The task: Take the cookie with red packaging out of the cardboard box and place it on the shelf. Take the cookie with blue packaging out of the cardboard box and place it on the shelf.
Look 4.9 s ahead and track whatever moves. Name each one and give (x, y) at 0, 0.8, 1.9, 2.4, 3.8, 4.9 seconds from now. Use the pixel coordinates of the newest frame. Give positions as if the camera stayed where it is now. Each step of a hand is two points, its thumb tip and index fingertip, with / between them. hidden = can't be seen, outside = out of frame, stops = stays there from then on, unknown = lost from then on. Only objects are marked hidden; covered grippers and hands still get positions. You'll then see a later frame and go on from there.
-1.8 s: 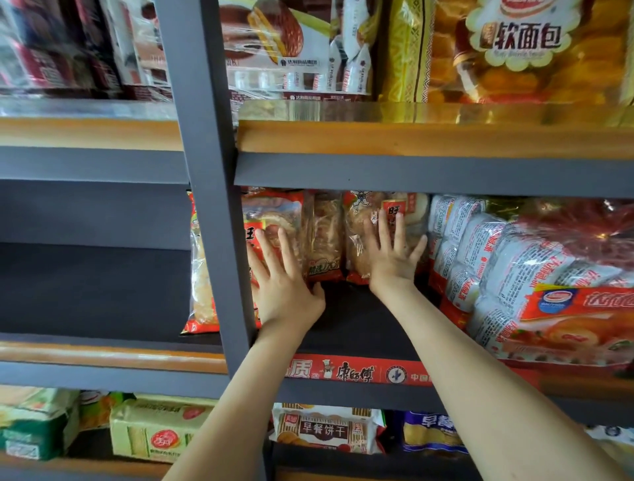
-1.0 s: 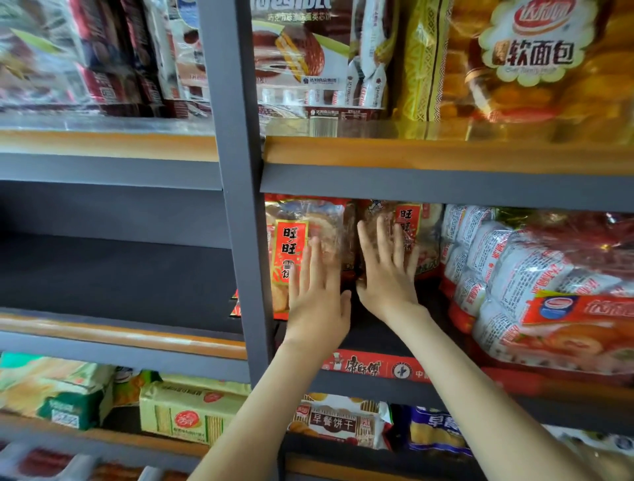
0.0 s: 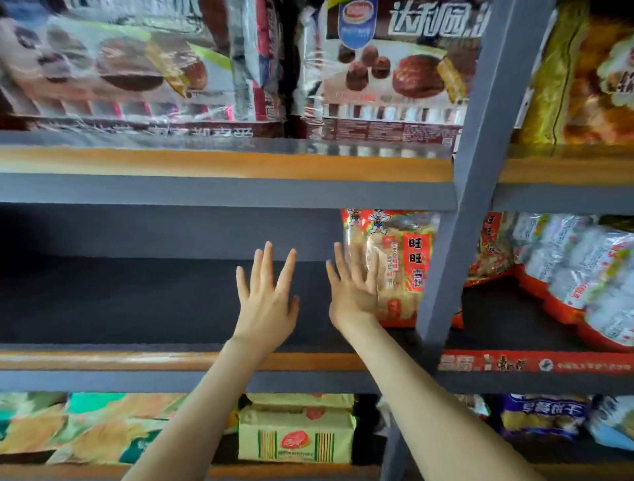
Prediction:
red rice cracker bag: (404, 268) (404, 268) (458, 269) (405, 255) hidden hidden
left hand: (291, 305)/(287, 253) (356, 302)/(352, 267) (431, 299)/(412, 262) (424, 294)/(419, 247) unknown
right hand: (336, 292)/(329, 250) (372, 316)/(355, 285) (459, 310)/(450, 255) (470, 284)/(486, 239) unknown

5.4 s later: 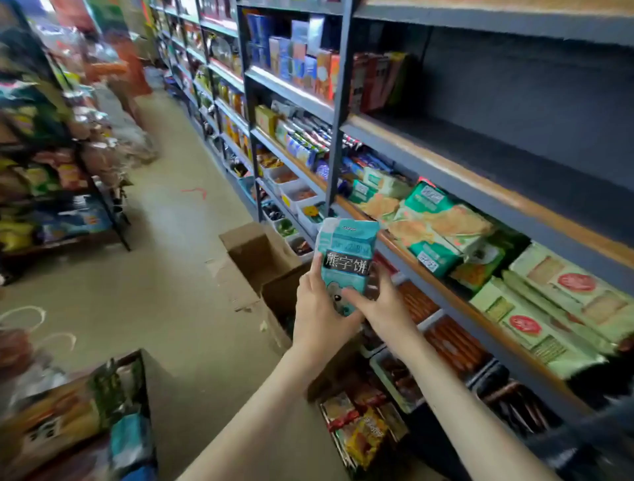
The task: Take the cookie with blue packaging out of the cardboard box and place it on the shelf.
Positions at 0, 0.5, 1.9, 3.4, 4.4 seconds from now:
light blue bear cookie pack: (347, 264) (596, 174) (612, 145) stops
red rice cracker bag: (74, 468) hidden hidden outside (541, 373)
left hand: (361, 307)/(317, 253) (522, 231)/(542, 174) (401, 221)/(399, 215) outside (473, 401)/(475, 341)
right hand: (340, 288)/(354, 261) (571, 216)/(620, 178) (411, 198)/(414, 181) outside (531, 437)/(611, 371)

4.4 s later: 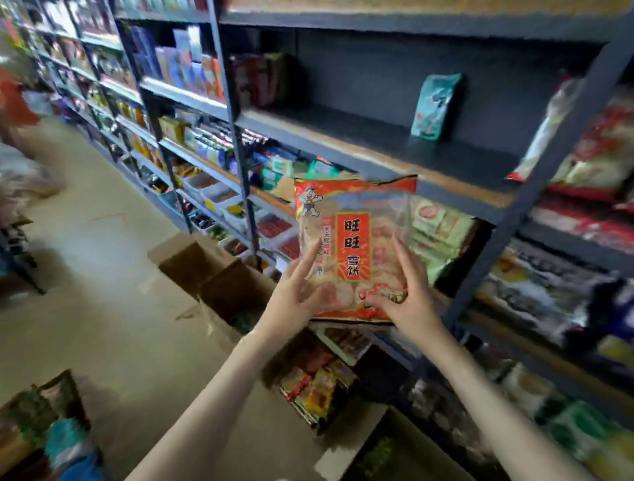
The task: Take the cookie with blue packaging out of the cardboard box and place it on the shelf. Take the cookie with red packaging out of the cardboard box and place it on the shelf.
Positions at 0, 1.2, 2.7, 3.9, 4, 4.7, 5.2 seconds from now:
red rice cracker bag: (354, 248) (449, 88) outside outside stops
left hand: (326, 284)/(314, 240) (443, 137)/(441, 94) (594, 151)/(602, 137) (580, 188)/(604, 155) (546, 228)/(560, 203) (90, 461)/(92, 443) outside
right hand: (362, 295)/(390, 234) (460, 143)/(515, 99) outside (587, 214)/(606, 182) (542, 248)/(547, 218) (127, 417)/(115, 398) outside

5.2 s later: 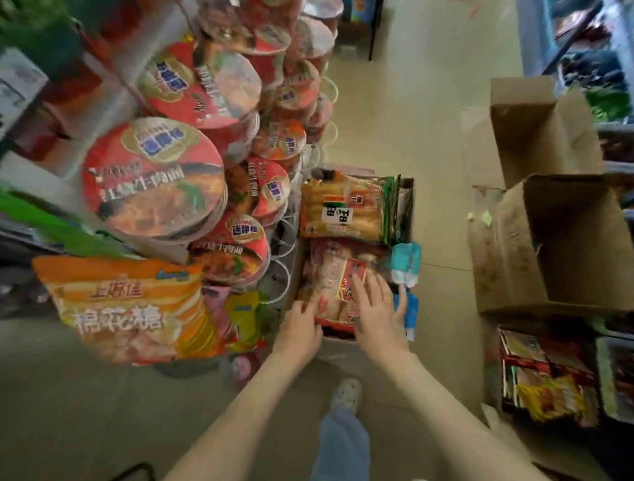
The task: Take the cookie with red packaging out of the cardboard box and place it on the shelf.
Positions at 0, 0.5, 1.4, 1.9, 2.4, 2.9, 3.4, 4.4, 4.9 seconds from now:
red rice cracker bag: (344, 283) (345, 285) (380, 289) outside hidden hidden hidden hidden hidden
left hand: (317, 322)/(314, 293) (343, 300)/(312, 281) (373, 306)/(345, 281) outside unknown
right hand: (363, 337)/(358, 286) (378, 309)/(392, 266) (418, 292)/(429, 274) outside unknown

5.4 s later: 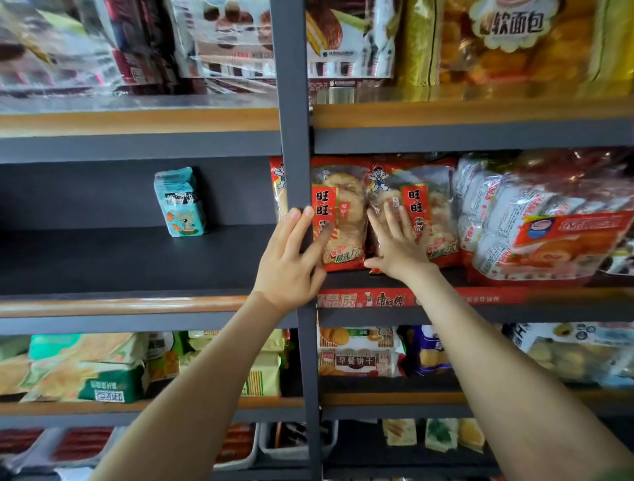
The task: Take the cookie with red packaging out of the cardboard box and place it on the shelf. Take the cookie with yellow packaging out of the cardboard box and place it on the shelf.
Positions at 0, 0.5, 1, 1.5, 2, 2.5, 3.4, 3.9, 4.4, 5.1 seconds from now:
yellow rice cracker pack: hidden hidden hidden hidden hidden hidden (59, 273) (241, 216) (236, 214) (265, 196)
left hand: (319, 253)/(325, 221) outside/(232, 471) unknown
right hand: (363, 261)/(373, 207) (286, 462)/(280, 416) unknown

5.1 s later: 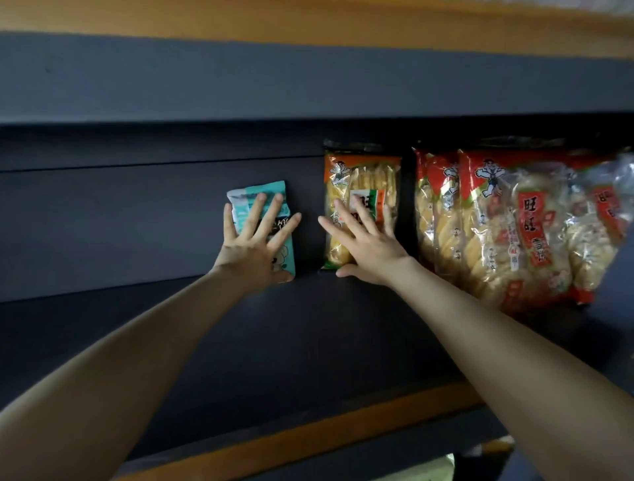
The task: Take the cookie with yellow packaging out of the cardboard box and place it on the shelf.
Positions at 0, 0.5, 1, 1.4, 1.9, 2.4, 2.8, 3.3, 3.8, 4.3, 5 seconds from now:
yellow rice cracker pack: hidden hidden hidden hidden hidden hidden hidden hidden (548, 326) (327, 262) (373, 226)
left hand: (297, 271)/(295, 209) (292, 258)/(277, 190) unknown
right hand: (335, 270)/(323, 214) (359, 246)/(320, 203) unknown

